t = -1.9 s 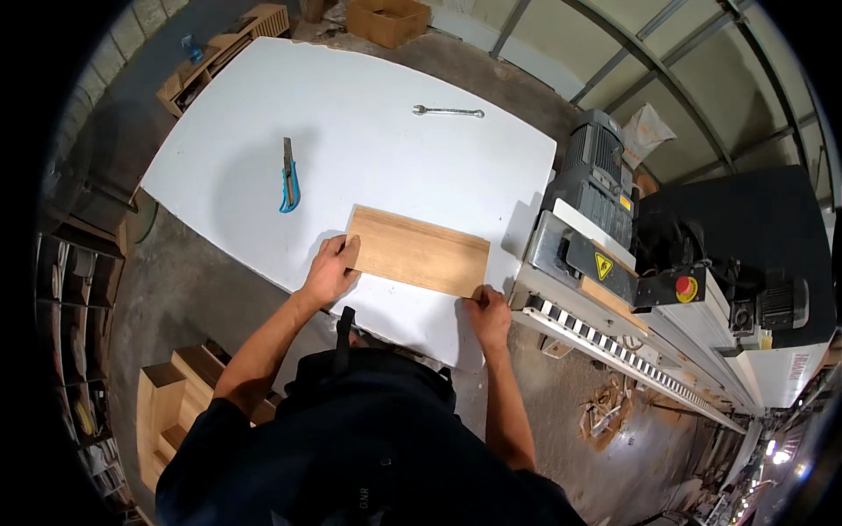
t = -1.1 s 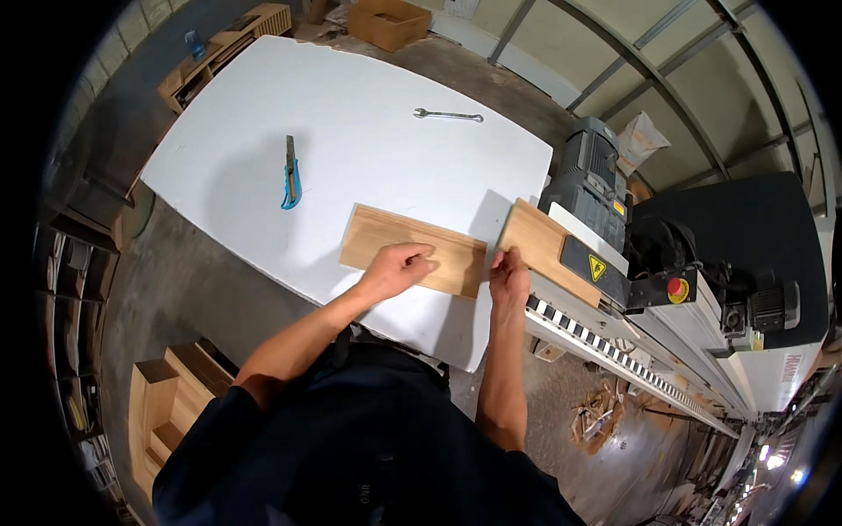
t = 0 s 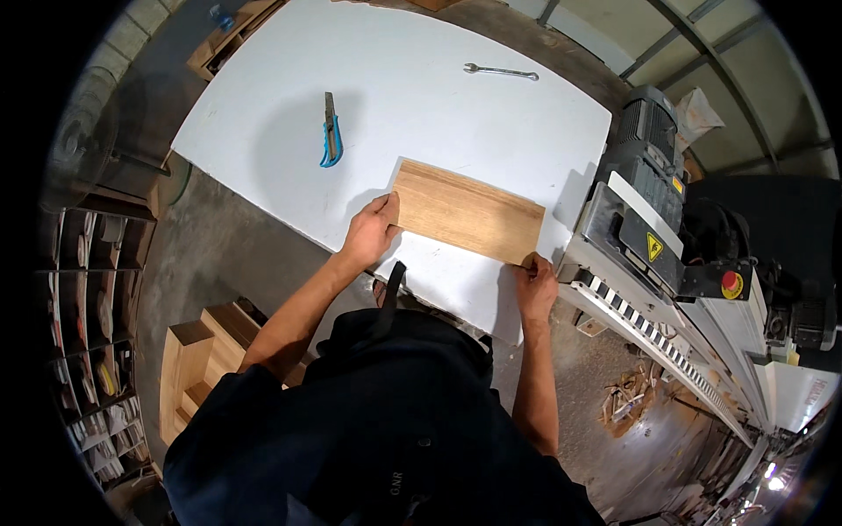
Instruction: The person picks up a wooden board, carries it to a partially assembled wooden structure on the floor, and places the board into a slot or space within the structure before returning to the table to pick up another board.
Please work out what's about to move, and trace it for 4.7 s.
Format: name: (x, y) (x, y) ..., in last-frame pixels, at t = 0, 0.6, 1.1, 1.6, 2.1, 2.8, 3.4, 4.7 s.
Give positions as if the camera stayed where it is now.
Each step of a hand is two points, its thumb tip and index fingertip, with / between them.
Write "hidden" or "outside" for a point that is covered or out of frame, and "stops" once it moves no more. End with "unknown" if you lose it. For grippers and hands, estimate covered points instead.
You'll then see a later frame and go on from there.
light wooden board: hidden hidden hidden hidden hidden (674, 301) (674, 301) (465, 208)
left hand: (396, 228)/(396, 192) (399, 228)/(398, 194) (403, 224)/(390, 184) (401, 232)/(400, 188) (408, 208)/(394, 181) (397, 209)/(386, 181) (409, 214)/(404, 186) (398, 199)/(402, 182)
right hand: (521, 269)/(532, 254) (524, 266)/(535, 256) (517, 274)/(524, 265) (517, 267)/(530, 262) (532, 255)/(530, 258) (530, 251)/(531, 250) (582, 233)/(563, 231) (519, 258)/(510, 261)

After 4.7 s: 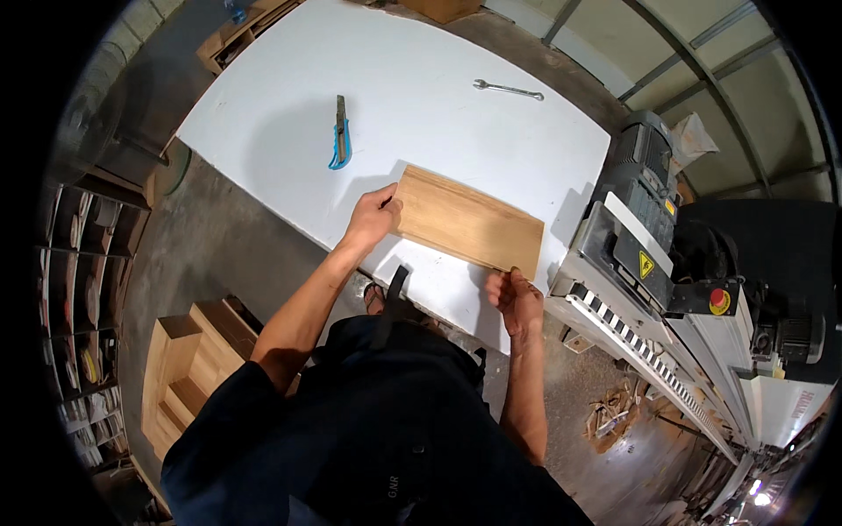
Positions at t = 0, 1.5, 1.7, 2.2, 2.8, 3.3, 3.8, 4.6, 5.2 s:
light wooden board: hidden hidden hidden hidden (656, 311) (656, 311) (592, 242) (468, 224) (466, 223)
left hand: (402, 205)/(407, 190) (404, 230)/(391, 189) (402, 216)/(387, 185) (399, 217)/(387, 184) (405, 220)/(405, 201) (392, 206)/(380, 180) (455, 233)/(458, 211) (395, 229)/(393, 192) (392, 234)/(395, 202)
right hand: (517, 270)/(508, 272) (522, 272)/(528, 266) (525, 265)/(522, 266) (522, 264)/(517, 268) (525, 268)/(520, 270) (568, 250)/(554, 254) (574, 238)/(560, 231) (531, 285)/(532, 288) (520, 282)/(530, 272)

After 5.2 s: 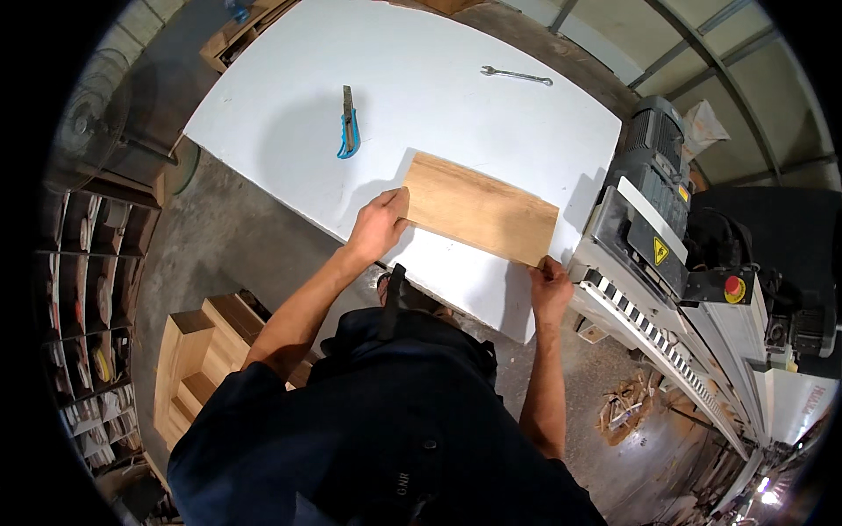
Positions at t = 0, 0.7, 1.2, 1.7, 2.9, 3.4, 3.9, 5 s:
light wooden board: hidden hidden hidden hidden hidden (667, 293) (667, 293) (583, 230)
left hand: (404, 222)/(406, 189) (405, 220)/(400, 183) (409, 225)/(405, 192) (406, 226)/(408, 194) (407, 206)/(404, 196) (393, 208)/(394, 193) (363, 191)/(359, 176) (357, 209)/(359, 170)
right hand: (534, 270)/(544, 259) (530, 269)/(541, 258) (532, 270)/(538, 262) (530, 270)/(538, 262) (537, 257)/(535, 253) (526, 257)/(527, 253) (607, 236)/(581, 229) (563, 236)/(555, 228)

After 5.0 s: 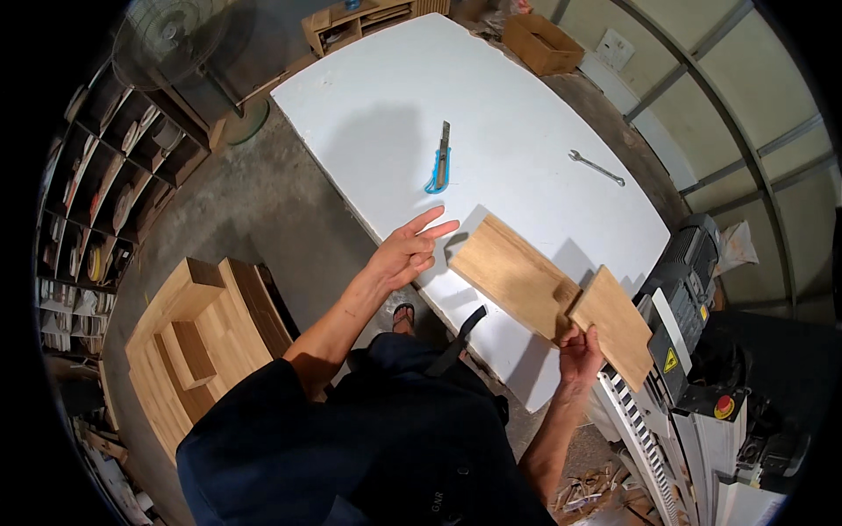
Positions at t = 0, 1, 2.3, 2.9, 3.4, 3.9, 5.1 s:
light wooden board: (613, 326) (523, 280) (522, 279) (519, 278) (513, 270) (513, 270) hidden
light wooden board: hidden hidden (676, 423) (676, 423) (646, 337) (608, 330) (536, 288)
left hand: (431, 247)/(442, 211) (439, 263)/(442, 224) (459, 282)/(466, 228) (453, 274)/(464, 232) (456, 253)/(459, 218) (528, 304)/(535, 280) (495, 253)/(488, 238)
right hand: (595, 326)/(589, 318) (485, 287)/(467, 286) (545, 347)/(573, 325) (542, 342)/(563, 323) (630, 329)/(614, 323) (568, 331)/(565, 321) (571, 301)/(567, 310)

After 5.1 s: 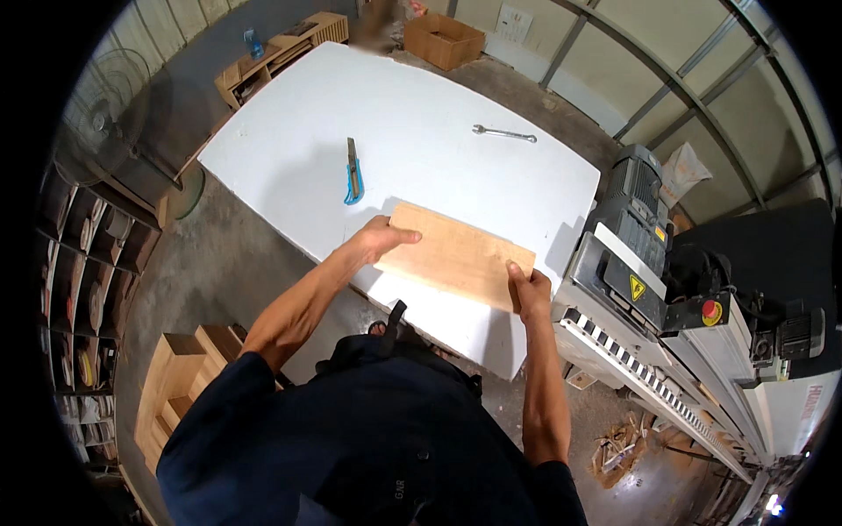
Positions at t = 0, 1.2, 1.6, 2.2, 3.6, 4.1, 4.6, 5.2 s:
stack of wooden boards: (455, 258) (452, 248) (445, 255) (378, 328) (193, 441) (192, 442) (183, 435) (181, 436)
light wooden board: (455, 255) hidden hidden hidden (185, 445) (183, 447) (176, 438) (177, 437)
left hand: (420, 240)/(414, 230) (395, 259)/(388, 205) (389, 272)/(388, 216) (344, 363)/(313, 319) (214, 468)/(222, 465) (209, 468)/(217, 464) (198, 462)/(209, 459) (198, 463)/(208, 462)
right hand: (511, 263)/(512, 273) (497, 303)/(533, 265) (505, 306)/(534, 267) (478, 306)/(488, 252) (171, 421)/(175, 420) (174, 410)/(179, 409) (168, 405)/(173, 403) (172, 411)/(172, 407)

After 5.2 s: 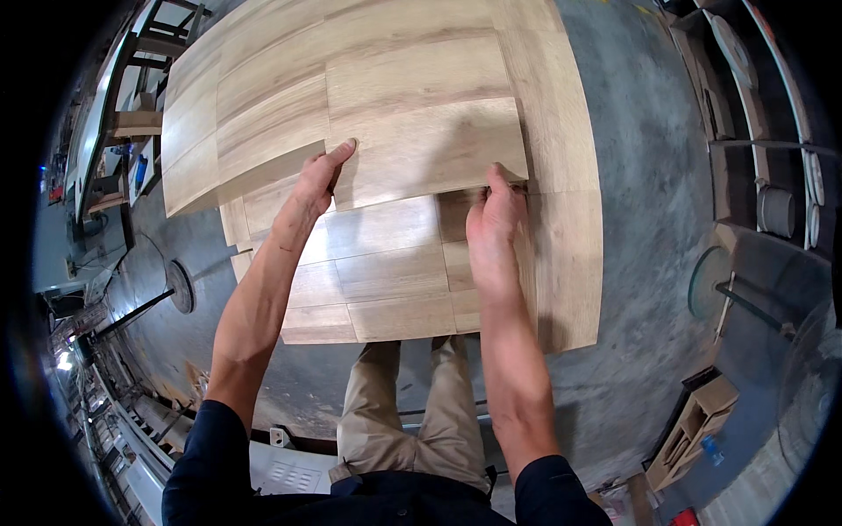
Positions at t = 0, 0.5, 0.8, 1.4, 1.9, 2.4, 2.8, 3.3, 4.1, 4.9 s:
stack of wooden boards: (428, 155) (426, 154) (417, 141) (417, 141) (417, 141) (417, 141) (417, 141) (417, 141) (434, 150) (437, 154)
light wooden board: hidden hidden hidden (408, 140) (408, 140) (408, 140) (408, 140) (408, 140) (430, 150) (437, 154)
light wooden board: (428, 153) (426, 151) (428, 149) (387, 241) (394, 278) (325, 215) (340, 184) (328, 186) hidden hidden
left hand: (354, 142)/(354, 156) (346, 147)/(348, 155) (354, 162)/(354, 173) (313, 248)/(315, 230) (337, 279)/(340, 270) (286, 223)/(289, 217) (301, 192)/(301, 188) (312, 190)/(306, 185) (375, 178)/(370, 160) (360, 164)/(365, 170)
right hand: (495, 167)/(505, 164) (495, 191)/(499, 186) (520, 161)/(536, 149) (489, 266)/(496, 250) (461, 292)/(468, 281) (388, 219)/(394, 210) (408, 198)/(406, 197) (448, 203)/(438, 209) (519, 168)/(501, 163) (616, 137)/(612, 137)

